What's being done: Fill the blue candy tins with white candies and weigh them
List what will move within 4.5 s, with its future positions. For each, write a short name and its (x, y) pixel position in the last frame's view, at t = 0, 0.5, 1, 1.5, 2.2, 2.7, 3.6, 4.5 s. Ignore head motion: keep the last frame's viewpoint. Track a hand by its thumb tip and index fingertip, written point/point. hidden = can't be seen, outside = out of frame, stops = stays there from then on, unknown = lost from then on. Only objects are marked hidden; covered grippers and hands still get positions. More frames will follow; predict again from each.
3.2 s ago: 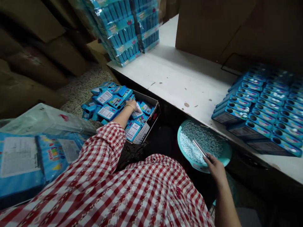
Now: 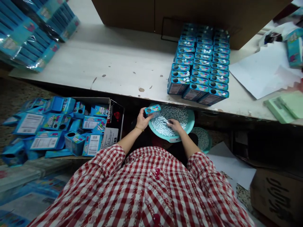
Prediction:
narrow metal scoop: (168, 122) (171, 117) (180, 120) (167, 118) (169, 117) (167, 122) (169, 117) (170, 124)
blue candy tin: (152, 110) (163, 114) (157, 112) (150, 109) (163, 116) (153, 112) (162, 115) (155, 113)
left hand: (153, 115)/(148, 109) (160, 118)/(160, 112) (155, 116)/(153, 110) (150, 114)/(145, 108) (159, 119)/(160, 114) (153, 116)/(148, 111) (159, 119)/(159, 113) (154, 118)/(152, 112)
right hand: (168, 124)/(167, 121) (177, 120)/(175, 117) (185, 124)/(184, 120) (169, 121)/(168, 119) (173, 119)/(174, 119) (168, 125)/(168, 122) (173, 120)/(175, 119) (173, 126)/(172, 124)

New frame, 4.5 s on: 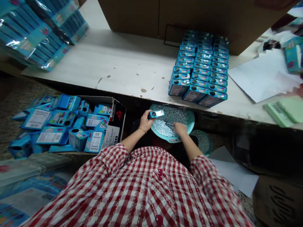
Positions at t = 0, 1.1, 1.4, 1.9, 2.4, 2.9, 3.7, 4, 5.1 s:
narrow metal scoop: (170, 125) (181, 120) (181, 126) (177, 131) (176, 127) (172, 126) (183, 121) (181, 120) (172, 117)
blue candy tin: (156, 114) (160, 116) (173, 93) (179, 91) stops
blue candy tin: (78, 139) (78, 139) (78, 139) (78, 139) (78, 139) (76, 129) (65, 132) (130, 124) (151, 114)
left hand: (155, 118)/(153, 112) (156, 119)/(157, 113) (170, 100)/(167, 90) (175, 96)/(170, 81) (150, 105)/(146, 94) (93, 122)/(83, 116) (71, 131)/(60, 125) (126, 123)/(122, 115) (150, 118)/(148, 111)
right hand: (173, 127)/(172, 125) (188, 126)/(186, 121) (186, 133)/(184, 128) (182, 138)/(180, 134) (179, 133)/(178, 130) (175, 132)/(176, 129) (186, 125)/(187, 122) unknown

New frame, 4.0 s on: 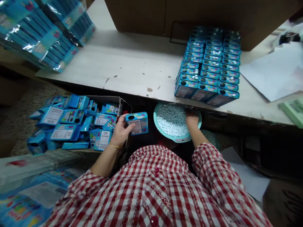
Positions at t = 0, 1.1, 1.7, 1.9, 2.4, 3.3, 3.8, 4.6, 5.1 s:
narrow metal scoop: (187, 120) (178, 116) (178, 116) (180, 116) (174, 122) (179, 115) (173, 122) (177, 115) (177, 117)
blue candy tin: (137, 124) (157, 114) (171, 117) (169, 117) (156, 113) (171, 115) (159, 110) (168, 115) (171, 117)
left hand: (133, 123)/(129, 114) (156, 118)/(154, 111) (168, 121)/(170, 114) (167, 120)/(168, 114) (155, 116)/(153, 110) (168, 119)/(169, 113) (159, 115)/(156, 109) (167, 119)/(167, 112) (168, 120)/(169, 114)

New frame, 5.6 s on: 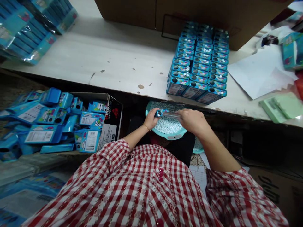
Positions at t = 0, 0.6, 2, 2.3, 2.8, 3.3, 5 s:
narrow metal scoop: (172, 115) (162, 118) (176, 122) (171, 124) (169, 117) (179, 115) (171, 120)
blue candy tin: (161, 113) (149, 108) (160, 113) (155, 112) (161, 115) (161, 112) (159, 71)
blue candy tin: (92, 119) (92, 119) (92, 119) (92, 119) (92, 119) (92, 119) (78, 119)
left hand: (159, 117)/(160, 111) (150, 112)/(147, 105) (156, 116)/(158, 110) (153, 116)/(153, 109) (158, 119)/(160, 112) (161, 117)/(159, 109) (91, 119)/(84, 112)
right hand: (180, 117)/(179, 115) (165, 122)/(164, 119) (182, 126)/(180, 122) (175, 127)/(172, 124) (177, 122)/(174, 116) (186, 121)/(185, 115) (175, 128)/(177, 122)

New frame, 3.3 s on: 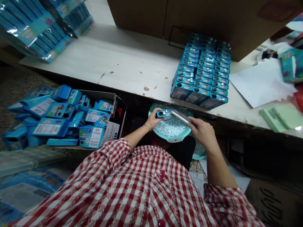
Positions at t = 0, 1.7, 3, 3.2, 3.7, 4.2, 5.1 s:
narrow metal scoop: (181, 117) (173, 123) (182, 123) (176, 122) (168, 122) (178, 118) (172, 119)
blue candy tin: (164, 114) (164, 75) stops
blue candy tin: (97, 117) (84, 115) (135, 135) (145, 137) (143, 126) (162, 116) (164, 118)
left hand: (164, 119)/(162, 111) (96, 116)/(91, 109) (135, 134)/(134, 127) (140, 143)/(144, 132) (140, 130)/(135, 122) (159, 120)/(159, 114) (162, 122)/(162, 117)
right hand: (189, 124)/(188, 118) (177, 130)/(179, 125) (187, 127)/(186, 124) (181, 125)/(179, 124) (168, 123)/(167, 123) (182, 125)/(179, 122) (181, 121)/(179, 120)

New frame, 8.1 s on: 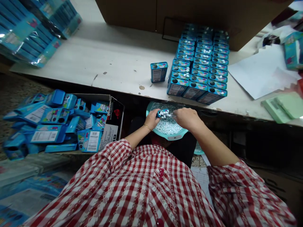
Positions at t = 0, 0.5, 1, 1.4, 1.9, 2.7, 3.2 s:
narrow metal scoop: (169, 114) (176, 115) (168, 120) (170, 114) (168, 113) (180, 120) (170, 122)
blue candy tin: (162, 113) (161, 113) (151, 109) (157, 111) (162, 112) (163, 115) (155, 111)
left hand: (159, 117)/(161, 111) (160, 117)/(160, 110) (151, 113)/(149, 107) (155, 115)/(155, 108) (158, 117)/(160, 110) (159, 117)/(161, 111) (151, 116)/(153, 109)
right hand: (176, 117)/(176, 116) (183, 119)/(182, 115) (168, 122)/(167, 119) (175, 119)/(173, 116) (174, 115)/(174, 114) (186, 124)/(185, 120) (174, 126)/(172, 122)

